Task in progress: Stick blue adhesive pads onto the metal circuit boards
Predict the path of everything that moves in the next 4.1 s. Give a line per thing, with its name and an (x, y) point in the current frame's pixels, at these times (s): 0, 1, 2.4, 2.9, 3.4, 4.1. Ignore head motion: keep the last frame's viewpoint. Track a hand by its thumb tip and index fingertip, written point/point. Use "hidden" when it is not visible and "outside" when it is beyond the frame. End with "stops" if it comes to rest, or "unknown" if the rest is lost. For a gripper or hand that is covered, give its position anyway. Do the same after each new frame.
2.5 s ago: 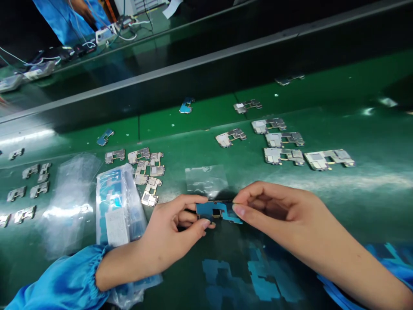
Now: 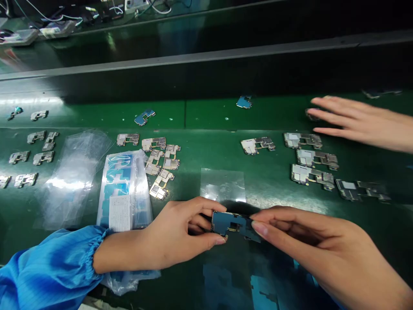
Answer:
metal circuit board: (235, 225) (235, 225) (236, 227) (235, 225) (236, 225) (242, 235)
blue adhesive pad: (235, 224) (235, 225) (236, 226) (235, 225) (236, 224) (242, 233)
left hand: (226, 244)/(226, 213) (225, 245)/(226, 211) (215, 215)/(223, 214) (224, 228)/(223, 211) (220, 220)/(223, 211) (219, 229)/(231, 212)
right hand: (249, 225)/(248, 223) (252, 222)/(250, 221) (252, 222)/(242, 218) (252, 219)/(245, 224) (252, 219)/(242, 219) (259, 232)/(259, 235)

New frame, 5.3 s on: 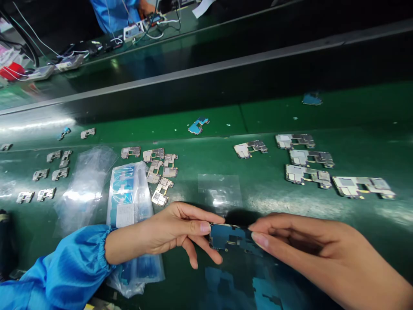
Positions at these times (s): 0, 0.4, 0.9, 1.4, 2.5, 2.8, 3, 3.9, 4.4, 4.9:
metal circuit board: (234, 238) (234, 237) (234, 237) (234, 233) (229, 233) (230, 233) (229, 233) (222, 235) (218, 233) (197, 214)
blue adhesive pad: (234, 236) (234, 235) (234, 235) (235, 232) (229, 232) (231, 232) (230, 233) (222, 235) (220, 235) (198, 213)
left hand: (211, 228)/(224, 224) (212, 229)/(225, 222) (213, 230)/(224, 223) (213, 226)/(222, 218) (212, 226)/(216, 226) (210, 227)/(220, 230) (213, 230)/(219, 232) (222, 228)/(220, 223) (215, 220)/(209, 225) (196, 194)/(185, 192)
right hand: (249, 234)/(250, 236) (249, 234)/(247, 237) (246, 234)/(246, 234) (244, 228)/(244, 235) (239, 228)/(241, 237) (238, 228)/(240, 235) (238, 228)/(240, 236) (230, 230)/(227, 232) (224, 226)/(221, 228) (248, 191)/(239, 196)

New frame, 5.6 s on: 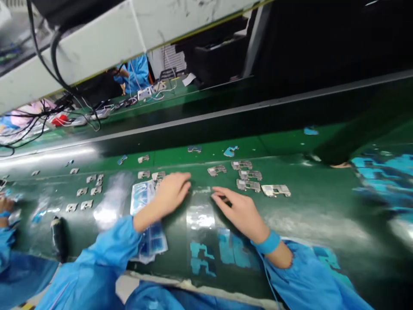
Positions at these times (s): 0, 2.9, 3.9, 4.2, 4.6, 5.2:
metal circuit board: (143, 159) (174, 203) (203, 207) stops
blue adhesive pad: (201, 250) (190, 200) (210, 210) stops
left hand: (190, 187)/(192, 180) (195, 212)/(195, 195) (210, 223)/(210, 204) stops
right hand: (217, 197)/(213, 191) (202, 199)/(207, 202) (217, 208)/(221, 208) stops

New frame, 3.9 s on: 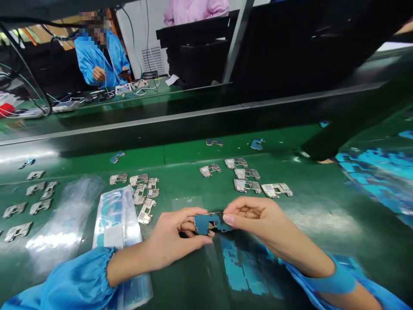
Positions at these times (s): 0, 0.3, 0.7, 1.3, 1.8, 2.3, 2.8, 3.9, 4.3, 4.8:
metal circuit board: (211, 222) (212, 223) (210, 221) (209, 220) (208, 223) (209, 221) (209, 216) (219, 216) stops
left hand: (213, 243)/(209, 214) (213, 243)/(209, 216) (213, 241)/(209, 213) (213, 242)/(209, 213) (211, 242)/(207, 214) (209, 239)/(206, 213) (206, 230)/(205, 210) (198, 217)/(209, 211) stops

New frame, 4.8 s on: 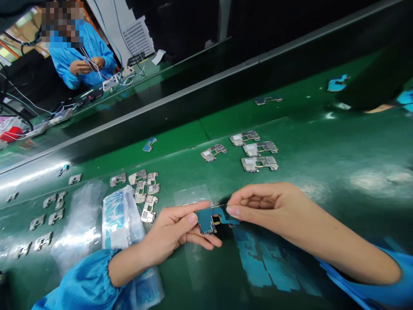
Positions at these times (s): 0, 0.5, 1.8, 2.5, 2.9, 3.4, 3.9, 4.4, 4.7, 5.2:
left hand: (198, 216)/(211, 203) (199, 216)/(212, 202) (199, 219)/(212, 204) (199, 218)/(211, 204) (199, 218)/(212, 205) (202, 222)/(212, 203) (202, 227)/(215, 207) stops

